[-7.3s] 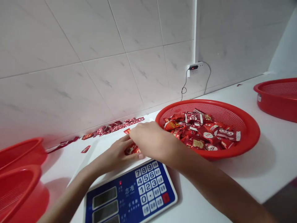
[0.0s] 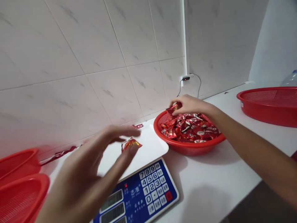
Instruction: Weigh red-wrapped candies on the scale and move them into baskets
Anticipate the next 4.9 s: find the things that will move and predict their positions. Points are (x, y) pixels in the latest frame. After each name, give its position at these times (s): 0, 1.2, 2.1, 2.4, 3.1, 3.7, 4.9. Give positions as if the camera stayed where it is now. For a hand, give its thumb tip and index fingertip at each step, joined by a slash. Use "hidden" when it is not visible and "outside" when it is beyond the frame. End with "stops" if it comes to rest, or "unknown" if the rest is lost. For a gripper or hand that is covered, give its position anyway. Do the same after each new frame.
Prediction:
red candy packet with gold lettering: (174, 108) (125, 117) (123, 131) (122, 135) (130, 162) stops
red candy packet with black character: hidden (111, 134) (102, 133) (99, 135) (104, 142) (122, 135) (128, 128)
left hand: (132, 145)/(130, 133) (113, 119)/(115, 123) (116, 132)/(109, 129) (113, 138)/(106, 133) (109, 123)/(108, 129) (122, 140)/(123, 141) (123, 129)/(122, 127)
right hand: (173, 115)/(169, 111) (132, 115)/(130, 117) (126, 128)/(127, 125) (129, 131)/(126, 130) (115, 139)/(117, 146) (122, 134)/(117, 137) (128, 129)/(122, 120)

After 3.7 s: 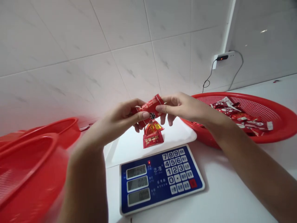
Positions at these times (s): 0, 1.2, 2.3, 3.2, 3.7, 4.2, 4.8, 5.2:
red candy packet with black character: (151, 110) (158, 102) (135, 132) (134, 137) stops
small red and white candy: hidden hidden hidden hidden (232, 97) (234, 92) (167, 130) (167, 130)
left hand: (153, 114)/(152, 116) (154, 102)/(152, 100) (138, 126)/(128, 135) (142, 120)/(134, 123) unknown
right hand: (152, 108)/(145, 111) (159, 103)/(153, 92) (202, 114)/(193, 109) (202, 114)/(196, 111) (234, 97)/(228, 98) (228, 100)/(228, 98) (172, 106)/(169, 99) (172, 106)/(172, 101)

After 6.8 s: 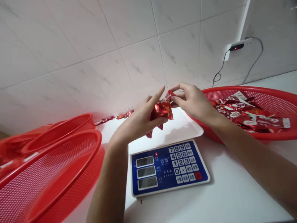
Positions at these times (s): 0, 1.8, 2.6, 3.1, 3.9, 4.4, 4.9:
red, gold and white candy packet: hidden (178, 95) (155, 113) (153, 131) stops
right hand: (170, 96)/(168, 94) (184, 91)/(178, 92) (159, 107)/(153, 109) (172, 96)/(166, 94) (205, 74)/(195, 75) (203, 113)/(192, 109) (184, 73)/(185, 79)

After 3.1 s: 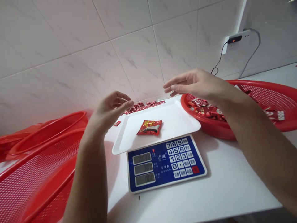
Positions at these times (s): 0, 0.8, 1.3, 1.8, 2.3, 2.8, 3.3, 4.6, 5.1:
small orange-red candy: hidden hidden hidden (189, 58) (151, 107) (141, 122) stops
red candy packet with white lettering: hidden hidden hidden (186, 83) (157, 125) (164, 104) (147, 102) (155, 118) (155, 118)
left hand: (136, 103)/(130, 103) (129, 100)/(124, 100) unknown
right hand: (168, 89)/(163, 88) (203, 67)/(193, 68) (200, 108)/(189, 104) (182, 65)/(182, 72) (151, 112)/(147, 111) (164, 97)/(157, 90) (146, 96)/(142, 86) (159, 94)/(155, 88) (205, 97)/(194, 99)

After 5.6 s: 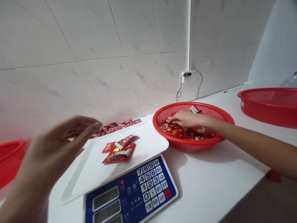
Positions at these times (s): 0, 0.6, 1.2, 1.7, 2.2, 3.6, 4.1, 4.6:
red, gold and white candy packet: (120, 154) (120, 154) (120, 154) (120, 154) (130, 152) hidden hidden hidden
right hand: (175, 123)/(169, 127) (138, 128)/(135, 124) (143, 113)/(141, 111) (141, 121)/(139, 116) (137, 148)/(134, 150) (188, 136)/(179, 130) unknown

